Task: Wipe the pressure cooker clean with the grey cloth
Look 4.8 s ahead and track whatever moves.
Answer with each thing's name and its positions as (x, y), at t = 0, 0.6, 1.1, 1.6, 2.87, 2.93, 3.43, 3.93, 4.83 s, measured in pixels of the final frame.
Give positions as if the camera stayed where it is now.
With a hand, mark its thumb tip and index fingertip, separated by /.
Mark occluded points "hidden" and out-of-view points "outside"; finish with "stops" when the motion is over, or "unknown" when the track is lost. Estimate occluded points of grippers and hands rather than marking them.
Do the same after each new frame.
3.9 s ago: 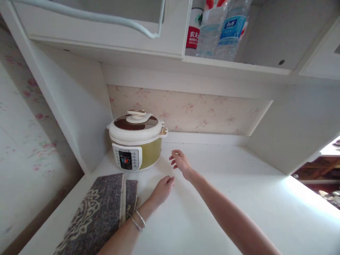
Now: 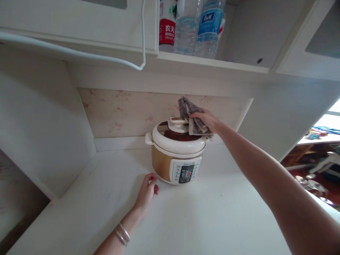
grey patterned cloth: (193, 118) (190, 127) (187, 136) (173, 131) (162, 127) (160, 130) (185, 145) (198, 129) (177, 143)
left hand: (157, 177)/(156, 176) (160, 180)/(161, 182) (163, 182)/(164, 184) (163, 162)/(165, 159) (172, 121)/(172, 123) (170, 122)/(170, 124) (212, 150)/(210, 136) (211, 128)/(206, 127) (190, 135)/(181, 124)

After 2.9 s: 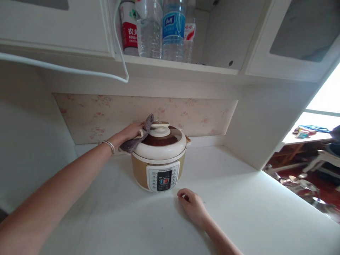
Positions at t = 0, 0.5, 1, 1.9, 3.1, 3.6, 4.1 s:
grey patterned cloth: (138, 135) (158, 150) (181, 133) (151, 149) (144, 147) (179, 141) (179, 141)
left hand: (147, 126)/(149, 128) (183, 155)/(183, 140) (192, 132)/(188, 130) (161, 140)/(154, 129) (153, 138)/(150, 132) (195, 141)/(190, 139) (197, 148)/(189, 142)
right hand: (183, 198)/(178, 198) (182, 202)/(176, 200) (184, 204)/(178, 204) stops

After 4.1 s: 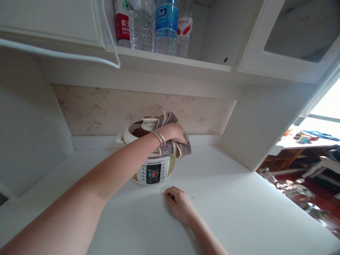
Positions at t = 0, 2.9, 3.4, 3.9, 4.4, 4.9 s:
grey patterned cloth: (171, 136) hidden hidden (150, 166) (124, 163) (131, 171)

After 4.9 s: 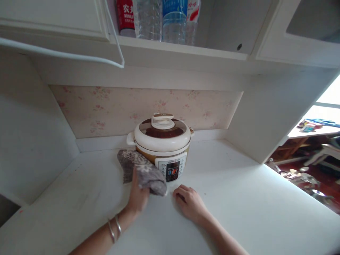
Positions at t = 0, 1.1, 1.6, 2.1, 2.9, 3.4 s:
white and gold pressure cooker: (163, 148) (163, 148) (163, 148) (163, 148) (165, 149) (199, 145)
grey patterned cloth: (142, 172) hidden (218, 187) (238, 212) stops
right hand: (179, 196)/(174, 198) (183, 198)/(177, 200) (169, 216)/(164, 211) (169, 215)/(166, 208) (169, 211)/(165, 214) (168, 212)/(163, 214)

